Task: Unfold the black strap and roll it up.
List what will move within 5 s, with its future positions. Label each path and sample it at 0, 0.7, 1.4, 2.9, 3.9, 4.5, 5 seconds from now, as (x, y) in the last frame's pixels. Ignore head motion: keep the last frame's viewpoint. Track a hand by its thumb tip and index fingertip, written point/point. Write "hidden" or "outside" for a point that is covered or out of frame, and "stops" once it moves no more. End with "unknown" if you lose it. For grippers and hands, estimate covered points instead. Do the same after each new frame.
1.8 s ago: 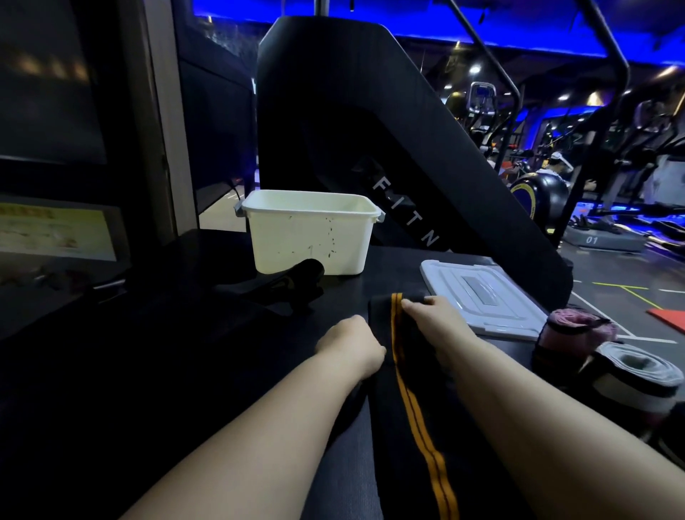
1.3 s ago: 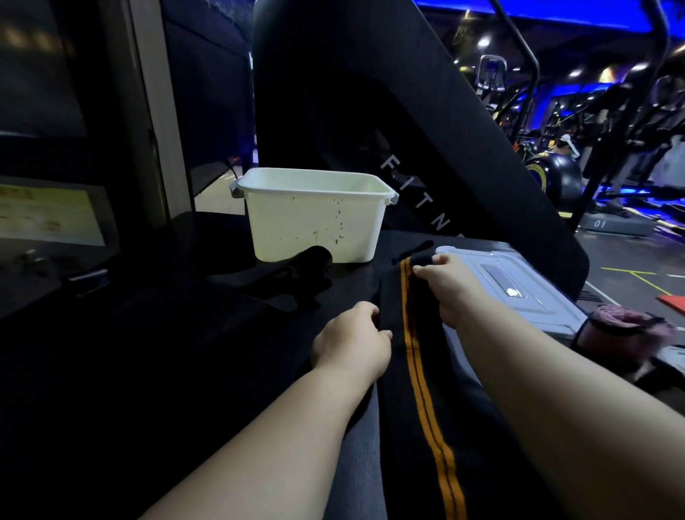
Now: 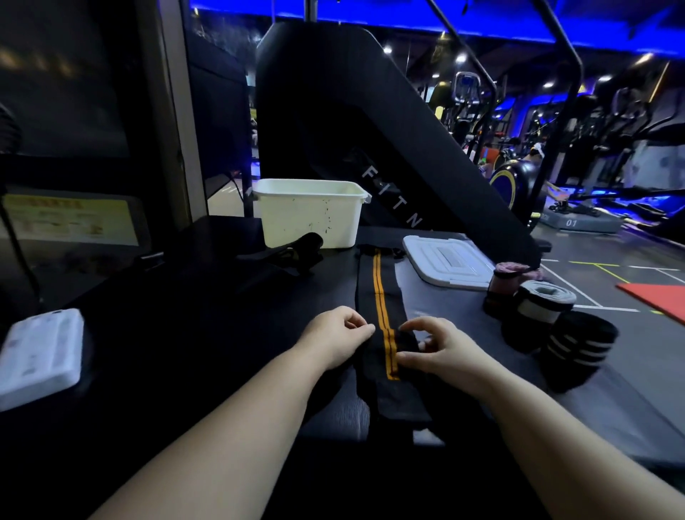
black strap with orange stripes: (385, 327) (390, 350) (392, 340) (395, 343) (390, 341) stops
left hand: (372, 324)/(368, 326) (361, 418)/(398, 410) (390, 420)/(394, 404) (401, 411)/(397, 407) (392, 381)/(391, 383) (393, 367)/(388, 385) (387, 372)/(377, 359)
right hand: (393, 359)/(398, 333) (415, 436)/(401, 412) (406, 414)/(399, 402) (406, 417)/(409, 410) (405, 411)/(400, 388) (406, 383)/(406, 377) (402, 398)/(398, 369)

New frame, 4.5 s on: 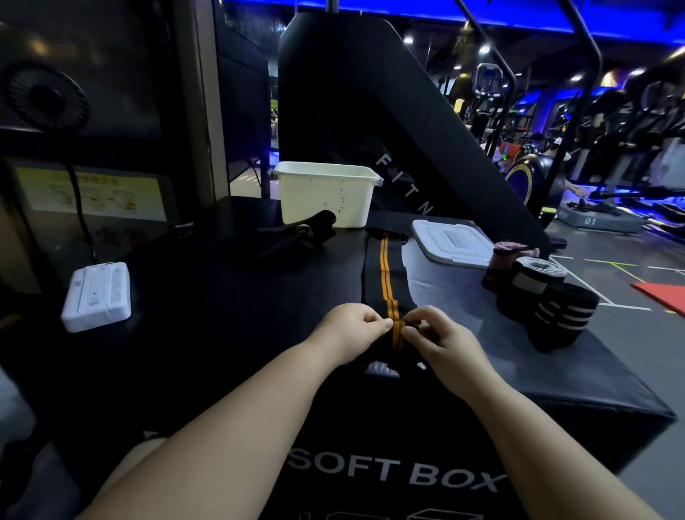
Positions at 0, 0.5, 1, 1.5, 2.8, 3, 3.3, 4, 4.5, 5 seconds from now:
left hand: (392, 317)/(387, 332) (387, 321)/(379, 311) (383, 345)/(391, 321) (388, 316)/(386, 322) (384, 333)/(389, 311) (389, 325)/(389, 316) (387, 312)/(378, 328) (385, 300)/(368, 331) (390, 346)/(384, 311) (388, 309)/(381, 305)
right hand: (403, 331)/(403, 325) (399, 344)/(397, 320) (402, 361)/(398, 324) (409, 332)/(405, 322) (402, 321)/(405, 316) (399, 339)/(406, 320) (400, 327)/(411, 329) (401, 330)/(408, 311) (404, 332)/(404, 308) (407, 323)/(410, 312)

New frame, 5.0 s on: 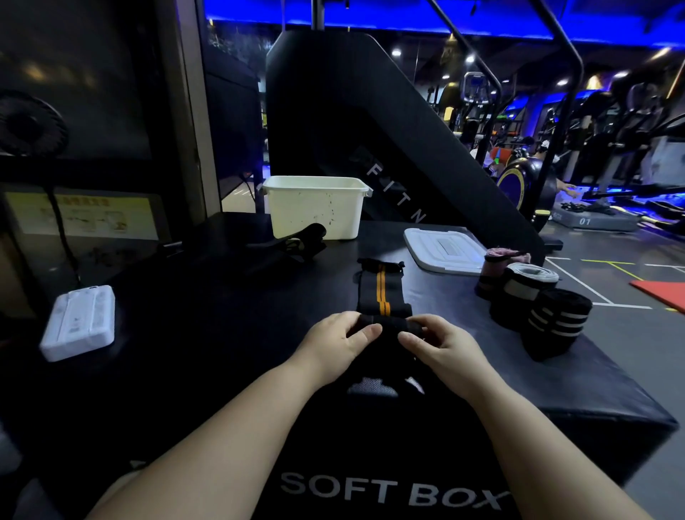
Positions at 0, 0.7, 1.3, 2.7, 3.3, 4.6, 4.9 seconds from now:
black strap with orange stripes: (383, 311) (383, 312) (380, 304) (383, 312) (386, 314) (386, 322) (387, 325)
left hand: (377, 323)/(371, 319) (386, 337)/(379, 326) (389, 324)/(373, 335) (376, 343)/(375, 305) (378, 314)/(370, 306) (389, 352)/(378, 312) (390, 340)/(382, 318)
right hand: (397, 337)/(399, 325) (400, 326)/(414, 343) (385, 305)/(383, 313) (392, 352)/(395, 308) (397, 322)/(402, 327) (401, 314)/(404, 323) (403, 312)/(409, 325)

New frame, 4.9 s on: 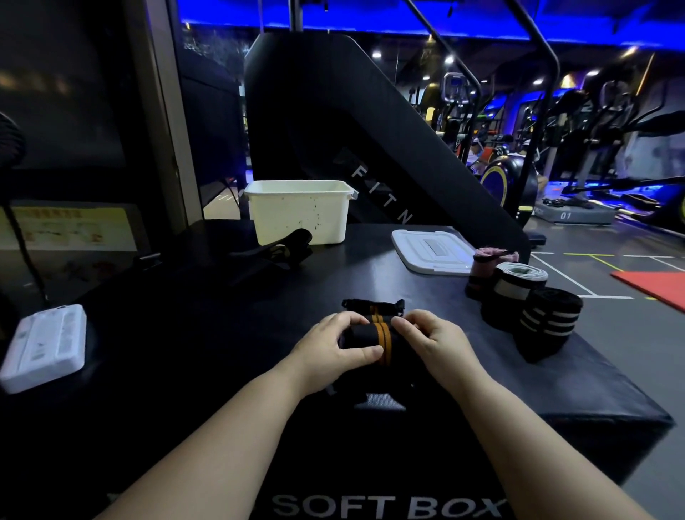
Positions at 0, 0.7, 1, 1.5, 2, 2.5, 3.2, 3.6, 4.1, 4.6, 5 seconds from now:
black strap with orange stripes: (378, 333) (378, 330) (378, 330) (380, 328) (379, 322) (381, 328) (380, 334) (381, 330) (381, 319) (380, 314) (382, 293)
left hand: (381, 350)/(372, 326) (383, 338)/(373, 324) (382, 335)/(374, 323) (377, 315)/(365, 337) (380, 314)/(361, 334) (374, 316)/(357, 333) (366, 304)/(357, 320) (370, 311)/(358, 313) (371, 315)/(347, 305) (366, 307)/(346, 304) (389, 307)/(352, 270)
right hand: (394, 319)/(400, 332) (383, 313)/(381, 324) (384, 310)/(380, 305) (389, 299)/(381, 306) (389, 334)/(384, 311) (388, 316)/(391, 314) (392, 317)/(389, 323) (391, 316)/(393, 315) (383, 319)/(398, 318) (395, 315)/(409, 325) (390, 328)/(405, 286)

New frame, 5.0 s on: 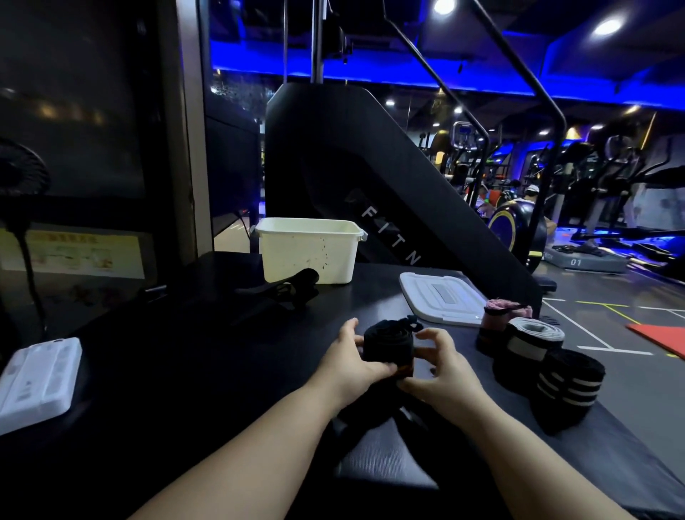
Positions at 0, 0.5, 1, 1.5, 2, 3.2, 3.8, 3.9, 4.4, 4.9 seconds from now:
black strap with orange stripes: (389, 345) (367, 316) (373, 324) stops
left hand: (395, 362)/(358, 318) (380, 334)/(365, 307) (385, 345)/(382, 316) (390, 344)/(378, 318) (390, 344)/(377, 318) (382, 350)/(379, 316) (382, 349)/(377, 330) (383, 347)/(376, 332) (385, 338)/(385, 328) (373, 341)/(376, 313)
right hand: (396, 385)/(413, 340) (381, 302)/(376, 318) (384, 303)/(381, 296) (400, 306)/(403, 299) (411, 299)/(411, 286) (399, 316)/(388, 312) (397, 313)/(397, 311) (401, 314)/(400, 309) (385, 327)/(402, 327) (388, 319)/(394, 322)

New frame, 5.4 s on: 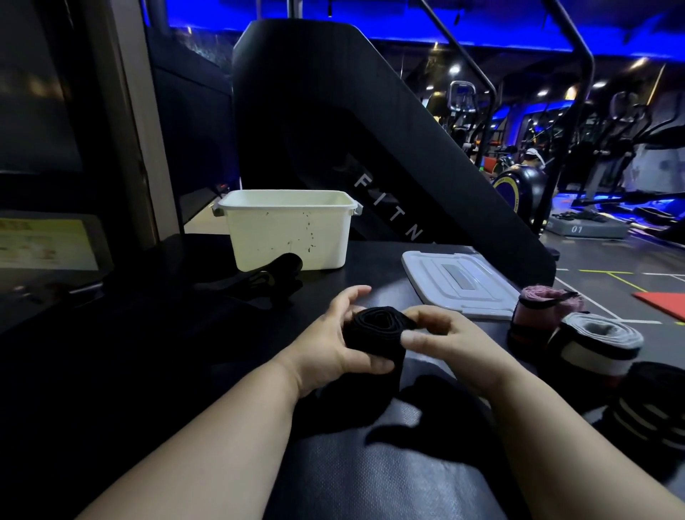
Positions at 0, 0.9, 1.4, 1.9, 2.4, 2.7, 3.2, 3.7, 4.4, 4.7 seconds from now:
black strap with orange stripes: (377, 336) (372, 327) (368, 321) (375, 323) (367, 322) (379, 323) (377, 325) (371, 323) (378, 322) (378, 322)
left hand: (392, 371)/(377, 291) (381, 336)/(369, 309) (395, 332)/(364, 300) (378, 332)/(375, 307) (373, 320)/(368, 298) (380, 326)/(377, 305) (372, 333)/(371, 310) (376, 318)/(371, 308) (377, 327)/(373, 311) (376, 328)/(371, 309)
right hand: (398, 338)/(391, 331) (385, 328)/(417, 337) (390, 321)/(390, 329) (385, 321)/(398, 326) (384, 335)/(386, 328) (385, 326)/(403, 328) (378, 335)/(398, 326) (383, 334)/(386, 324) (380, 336)/(402, 327) (386, 331)/(400, 325)

